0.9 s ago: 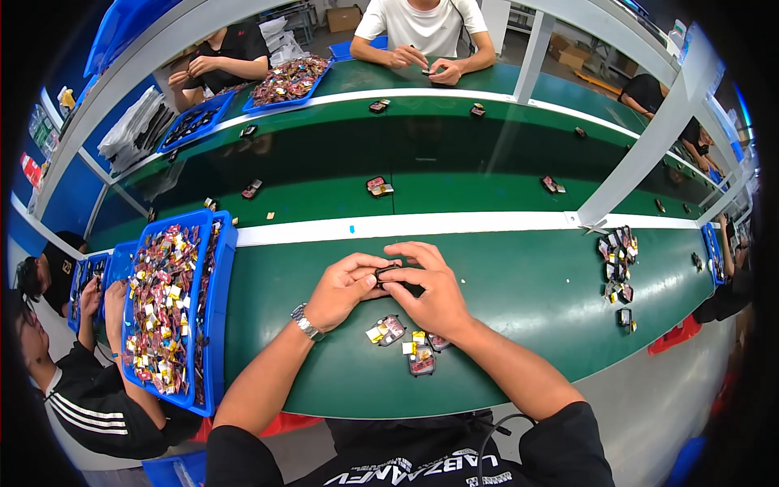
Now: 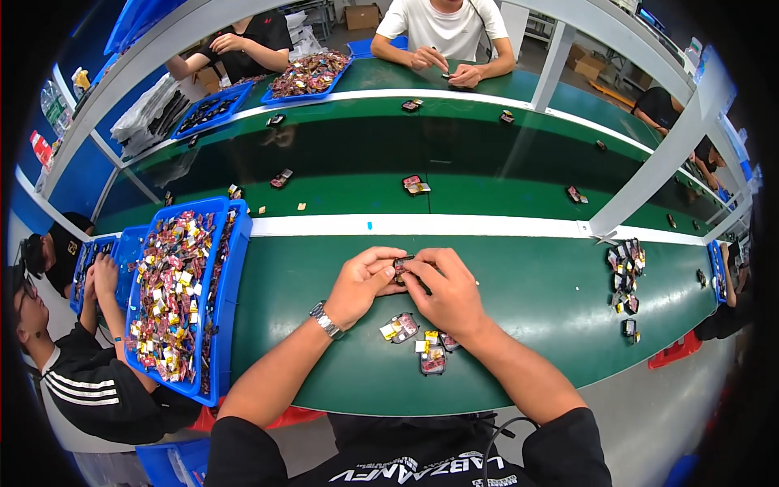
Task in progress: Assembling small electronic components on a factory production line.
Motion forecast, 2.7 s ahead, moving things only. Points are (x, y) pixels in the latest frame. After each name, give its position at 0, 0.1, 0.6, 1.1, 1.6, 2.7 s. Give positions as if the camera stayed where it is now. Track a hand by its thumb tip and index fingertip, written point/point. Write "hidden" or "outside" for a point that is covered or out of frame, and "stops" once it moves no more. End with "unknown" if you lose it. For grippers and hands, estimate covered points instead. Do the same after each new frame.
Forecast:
small black module with red circuit board and yellow tag: (400, 270) (400, 272) (400, 273) (402, 254) (386, 183) hidden
small black module with red circuit board: (449, 341) (449, 341) (449, 341) (449, 341) (449, 341) (425, 292)
left hand: (393, 267)/(403, 254) (392, 269)/(402, 255) (396, 266)/(401, 256) (383, 253)/(383, 237) (372, 250)/(376, 244) (387, 257)/(391, 252)
right hand: (412, 277)/(412, 266) (411, 278)/(411, 267) (409, 274)/(410, 264) (406, 243)/(408, 232) (396, 184)/(400, 173) (403, 267)/(407, 258)

